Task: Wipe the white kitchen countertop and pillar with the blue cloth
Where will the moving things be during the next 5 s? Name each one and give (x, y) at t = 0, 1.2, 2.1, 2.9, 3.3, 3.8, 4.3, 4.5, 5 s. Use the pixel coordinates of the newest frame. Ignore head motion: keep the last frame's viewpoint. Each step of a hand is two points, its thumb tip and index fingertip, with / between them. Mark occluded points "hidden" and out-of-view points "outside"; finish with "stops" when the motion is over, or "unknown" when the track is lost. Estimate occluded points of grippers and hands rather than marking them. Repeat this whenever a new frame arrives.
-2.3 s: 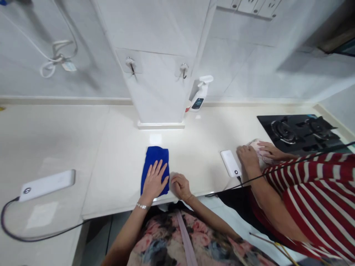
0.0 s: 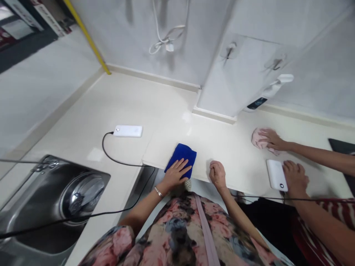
blue cloth: (181, 161) (189, 161) (170, 155) (214, 168) (237, 173) (247, 177) (256, 180) (257, 178) (242, 176)
left hand: (187, 177)/(191, 167) (189, 178)/(197, 170) (172, 168)/(174, 154) (215, 181)/(224, 171) (239, 188)/(246, 175) (250, 190)/(258, 179) (259, 192)/(266, 181) (258, 193)/(266, 180) (240, 190)/(251, 178)
right hand: (214, 168)/(210, 169) (222, 169)/(220, 163) (213, 178)/(211, 170) (241, 196)/(234, 195) (252, 206)/(244, 204) (247, 206)/(243, 205) (250, 212)/(244, 209) (247, 212)/(241, 209) (237, 202)/(231, 202)

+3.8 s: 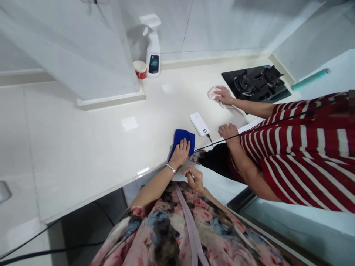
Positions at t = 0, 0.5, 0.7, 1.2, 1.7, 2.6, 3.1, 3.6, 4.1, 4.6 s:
blue cloth: (183, 145) (189, 142) (189, 141) (178, 148) (135, 169) (76, 202) (83, 194) (127, 171) (146, 163) (122, 173)
left hand: (188, 154)/(190, 141) (195, 151)/(196, 138) (195, 151)/(195, 138) (182, 160)/(183, 145) (142, 182)/(140, 167) (88, 210)/(84, 194) (99, 203)/(93, 187) (136, 186)/(134, 169) (155, 176)/(153, 160) (130, 187)/(127, 171)
right hand: (186, 173)/(183, 176) (190, 175)/(185, 177) (189, 177)/(183, 179) (179, 177)/(174, 180) (166, 176)/(160, 180) (161, 161)/(157, 163) stops

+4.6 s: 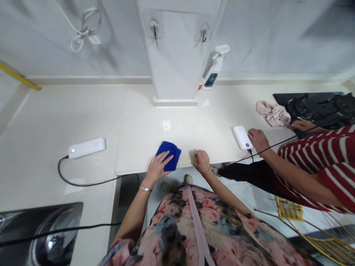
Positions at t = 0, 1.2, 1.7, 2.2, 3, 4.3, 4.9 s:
blue cloth: (168, 157) (157, 142) (153, 125) (153, 119) (181, 129) (176, 122) (160, 125)
left hand: (170, 170)/(172, 156) (165, 139)/(160, 128) (159, 119)/(151, 113) (159, 113)/(149, 107) (180, 124)/(180, 117) (141, 130)/(134, 123) (142, 131)/(135, 124)
right hand: (197, 157)/(194, 157) (196, 157)/(193, 157) (202, 152)/(199, 150) (194, 159)/(192, 158) (198, 151)/(192, 148) (167, 118)/(173, 109) (149, 128)/(148, 116)

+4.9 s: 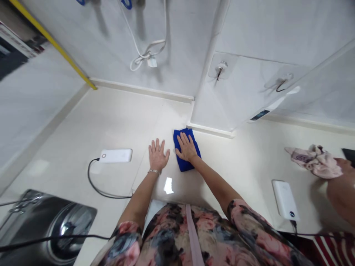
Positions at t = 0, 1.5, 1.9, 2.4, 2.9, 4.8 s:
blue cloth: (187, 149) (236, 144) (238, 141) (238, 140) (236, 157) (237, 145)
right hand: (176, 149)/(177, 136) (229, 140)/(233, 130) (231, 136)/(233, 126) (232, 132)/(233, 124) (228, 151)/(233, 142) (231, 139)/(236, 131)

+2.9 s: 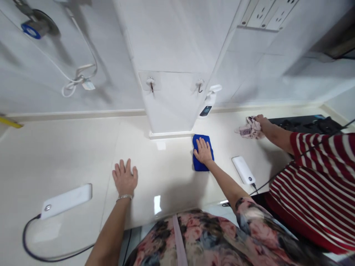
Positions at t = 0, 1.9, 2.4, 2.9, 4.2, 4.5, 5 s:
blue cloth: (202, 152) (201, 142) (191, 167) (191, 172) (201, 136) (201, 137) (197, 156)
right hand: (195, 150)/(197, 140) (194, 138)/(196, 130) (182, 163)/(183, 151) (183, 169)/(185, 155) (195, 130)/(193, 124) (195, 134)/(194, 126) (190, 154)/(191, 144)

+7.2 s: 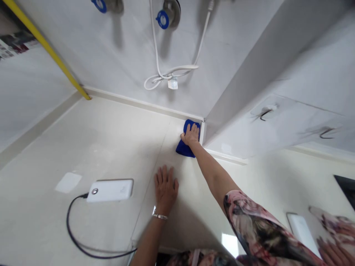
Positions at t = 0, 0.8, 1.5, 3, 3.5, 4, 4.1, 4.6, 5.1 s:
blue cloth: (189, 138) (192, 172) (240, 231) (223, 201) (223, 201) (223, 201) (223, 201) (218, 197) (220, 199)
right hand: (183, 134)/(190, 125) (179, 166)/(183, 151) (223, 214)/(225, 196) (262, 227)/(253, 199) unknown

